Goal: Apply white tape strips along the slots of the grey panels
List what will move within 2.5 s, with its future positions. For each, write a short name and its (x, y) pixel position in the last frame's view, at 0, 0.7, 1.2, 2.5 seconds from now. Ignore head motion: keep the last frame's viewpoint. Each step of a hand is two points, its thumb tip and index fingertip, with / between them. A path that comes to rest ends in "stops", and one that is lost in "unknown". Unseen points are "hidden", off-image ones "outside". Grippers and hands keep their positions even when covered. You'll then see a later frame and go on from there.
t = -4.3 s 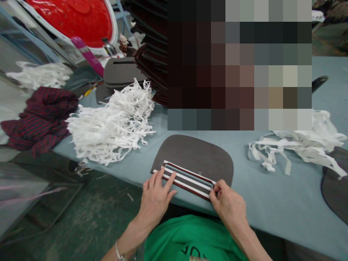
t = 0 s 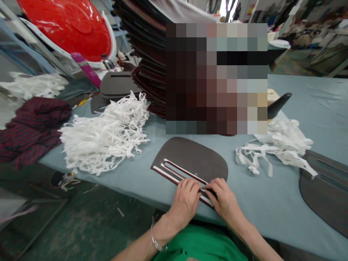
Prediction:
left hand: (200, 193)/(203, 190) (198, 193)/(202, 187) (197, 193)/(202, 188) (191, 195)/(197, 186)
right hand: (209, 189)/(206, 190) (207, 185)/(206, 189) (207, 188)/(205, 191) (211, 200)/(203, 197)

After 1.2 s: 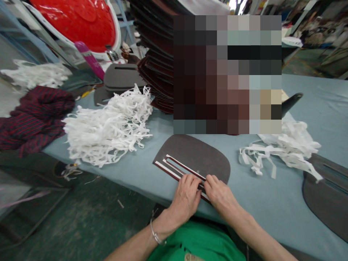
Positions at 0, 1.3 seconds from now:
right hand: (208, 186)/(206, 188) (212, 197)/(204, 194)

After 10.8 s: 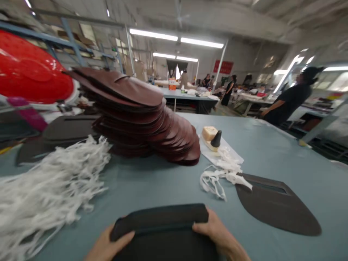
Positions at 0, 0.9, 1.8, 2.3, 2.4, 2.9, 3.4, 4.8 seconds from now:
grey slotted panel: (163, 239) (165, 255) (165, 251) stops
white tape strip: hidden hidden hidden hidden hidden hidden (228, 168) (169, 209)
left hand: (135, 219)/(133, 219) (137, 220)/(133, 213) (211, 182)/(217, 175) (213, 185)/(216, 186) (213, 183)/(215, 185) (213, 181)/(216, 181) (208, 165)/(212, 161) (139, 206)/(138, 210)
right hand: (194, 226)/(192, 212) (190, 213)/(194, 205) (253, 180)/(249, 182) (231, 180)/(229, 183) (236, 179)/(233, 181) (238, 177)/(233, 178) unknown

